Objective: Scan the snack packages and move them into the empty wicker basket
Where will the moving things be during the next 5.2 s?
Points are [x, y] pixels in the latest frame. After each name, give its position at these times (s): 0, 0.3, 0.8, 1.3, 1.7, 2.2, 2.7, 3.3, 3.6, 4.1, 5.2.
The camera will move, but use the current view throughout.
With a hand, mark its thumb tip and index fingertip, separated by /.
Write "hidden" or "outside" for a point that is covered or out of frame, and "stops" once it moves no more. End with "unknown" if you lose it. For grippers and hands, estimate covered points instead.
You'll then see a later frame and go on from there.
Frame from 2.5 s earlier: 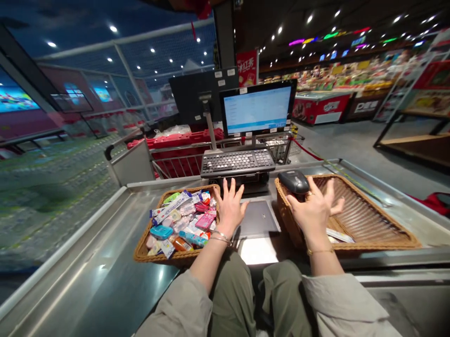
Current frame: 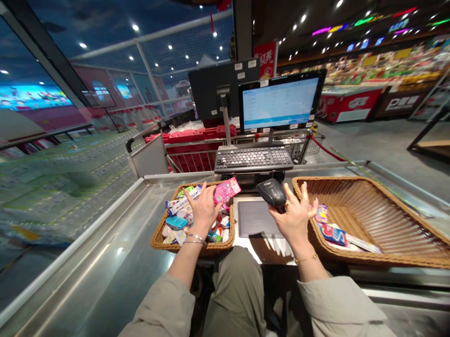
black handheld barcode scanner: [272, 193] [271, 194] [264, 199] [260, 202] [260, 202] [266, 198] [298, 191] [358, 184] [381, 189] [389, 193] [300, 181]
pink snack box: [227, 190] [238, 186] [246, 182] [249, 181] [250, 180] [255, 178] [276, 175] [317, 180] [332, 189] [335, 237] [335, 237]
left hand: [218, 201]/[216, 187] [229, 197]/[228, 181] [239, 194]/[237, 179] [242, 192]/[240, 177] [242, 191]/[241, 176] [247, 189]/[246, 173] [265, 187]/[266, 171] [303, 192]/[305, 173] [317, 198]/[322, 181] [321, 207]/[324, 186] [233, 199]/[229, 182]
right hand: [272, 204]/[274, 200] [272, 207]/[273, 203] [267, 210]/[270, 210] [264, 212]/[266, 210] [263, 213]/[265, 209] [270, 210]/[272, 208] [296, 203]/[299, 199] [348, 197]/[366, 184] [368, 198]/[387, 190] [376, 202]/[398, 193] [294, 190]/[299, 189]

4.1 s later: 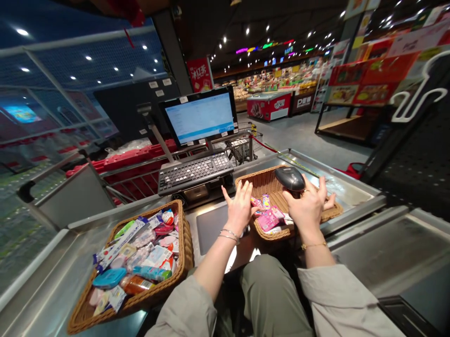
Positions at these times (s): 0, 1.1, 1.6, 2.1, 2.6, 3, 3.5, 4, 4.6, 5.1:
black handheld barcode scanner: [290, 179] [231, 187] [220, 191] [218, 194] [218, 193] stops
long white and blue snack stick pack: [120, 244] [120, 244] [120, 244] [120, 244] [116, 246] [120, 242] [128, 242] [129, 244] [133, 241] [135, 234]
left hand: [255, 203]/[253, 184] [178, 224]/[169, 207] [128, 247]/[121, 232] [112, 261]/[118, 255] [110, 257]/[121, 253] [110, 250]/[120, 247] [124, 251]/[126, 248] [123, 260]/[127, 247] [127, 257]/[134, 246] [132, 244]/[137, 235]
right hand: [284, 189]/[295, 177] [228, 198]/[233, 194] [218, 202]/[223, 199] [215, 204]/[222, 202] [216, 205]/[222, 203] [217, 204]/[223, 202] stops

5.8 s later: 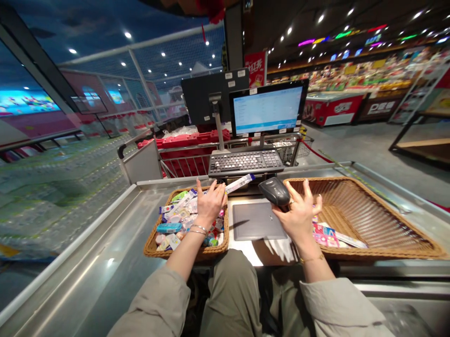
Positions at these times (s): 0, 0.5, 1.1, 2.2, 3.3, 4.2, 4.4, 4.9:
black handheld barcode scanner: [275, 191] [271, 195] [270, 196] [323, 186] [376, 195] [319, 184] [305, 182] [279, 182]
long white and blue snack stick pack: [236, 184] [248, 181] [250, 181] [287, 182] [326, 222] hidden hidden hidden
left hand: [225, 194]/[229, 185] [236, 193]/[240, 183] [237, 192]/[242, 182] [270, 192]/[275, 183] [308, 203]/[320, 198] [255, 207]/[254, 188] [232, 205]/[230, 188] [190, 211]/[192, 199]
right hand: [274, 203]/[277, 200] [272, 206]/[273, 202] [271, 207]/[273, 204] [316, 198]/[328, 187] [363, 205]/[381, 197] [313, 195]/[323, 187] [300, 193]/[307, 187] [275, 194]/[279, 193]

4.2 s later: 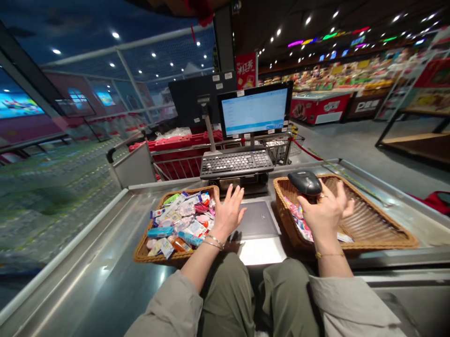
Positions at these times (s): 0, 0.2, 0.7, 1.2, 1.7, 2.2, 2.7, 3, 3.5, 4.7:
black handheld barcode scanner: [304, 183] [291, 182] [267, 183] [261, 185] [262, 186] [263, 187] [263, 188] [263, 188] [257, 193] [253, 199]
small white snack packet: hidden hidden hidden hidden [192, 206] [185, 215] [187, 215] [193, 211] [221, 194] hidden
left hand: [245, 208]/[244, 189] [223, 207]/[221, 190] [182, 214]/[183, 203] [184, 213]/[189, 208] [187, 210]/[190, 205] [178, 217]/[181, 212] [183, 222]/[185, 215] [191, 217]/[191, 208] [219, 202]/[217, 191] unknown
right hand: [299, 194]/[308, 186] [286, 193]/[293, 186] [263, 194]/[268, 193] [258, 195]/[263, 193] [259, 196]/[263, 194] [260, 197]/[264, 195] [259, 198]/[264, 195] [260, 198]/[264, 195] [256, 204]/[259, 200] [257, 210]/[256, 207]

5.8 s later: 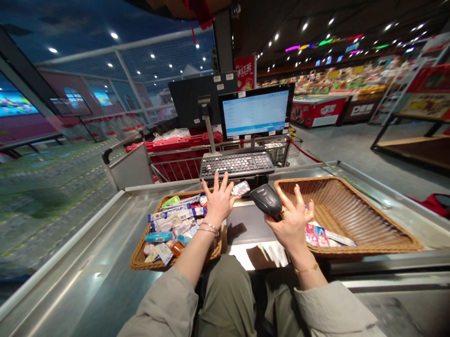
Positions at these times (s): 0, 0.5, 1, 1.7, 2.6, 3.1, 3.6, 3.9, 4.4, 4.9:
black handheld barcode scanner: [266, 200] [302, 193] [351, 196] [358, 202] [284, 190] [267, 193] [266, 192] [268, 193] [270, 194] [272, 194]
small white snack packet: [240, 188] [262, 190] [292, 202] [323, 216] stops
left hand: [239, 196]/[235, 183] [262, 197]/[260, 182] [287, 203]/[293, 192] [298, 211]/[298, 193] [217, 213]/[212, 196] [180, 232]/[182, 219] [177, 235]/[180, 222] [179, 234]/[178, 224] [186, 234]/[180, 228] [182, 224]/[180, 219]
right hand: [268, 211]/[270, 209] [296, 205]/[303, 196] [339, 207]/[360, 195] [346, 210]/[363, 202] [279, 201]/[287, 192] [263, 203]/[269, 195] [263, 203]/[268, 195] [264, 203]/[270, 195] [265, 204]/[271, 196] [267, 204]/[272, 199]

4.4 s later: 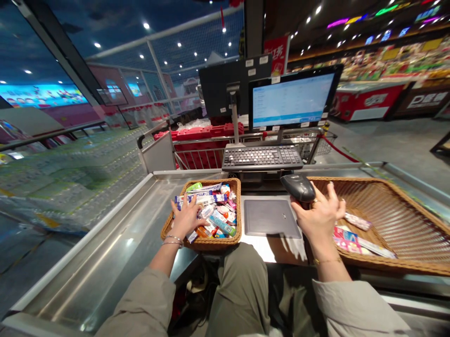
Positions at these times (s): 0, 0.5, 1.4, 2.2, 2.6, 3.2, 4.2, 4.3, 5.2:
black handheld barcode scanner: [298, 188] [301, 189] [297, 188] [286, 193] [287, 194] [302, 195] [358, 189] [380, 190] [398, 188]
small silvery white snack packet: [205, 212] [206, 203] [256, 181] [266, 178] [268, 177] [279, 175] [304, 176] [316, 178] [344, 210]
left hand: [207, 217]/[202, 211] [205, 208]/[203, 203] [252, 188]/[249, 177] [262, 186]/[258, 173] [264, 185]/[261, 172] [273, 183]/[270, 169] [300, 186]/[296, 170] [307, 187]/[305, 172] [330, 198]/[327, 178]
right hand: [292, 198]/[299, 191] [294, 198]/[300, 194] [295, 200]/[299, 196] [287, 204]/[289, 204] [291, 205]/[292, 205] [305, 208]/[305, 205] [351, 202]/[366, 188] [367, 201]/[393, 185] [384, 198]/[404, 190]

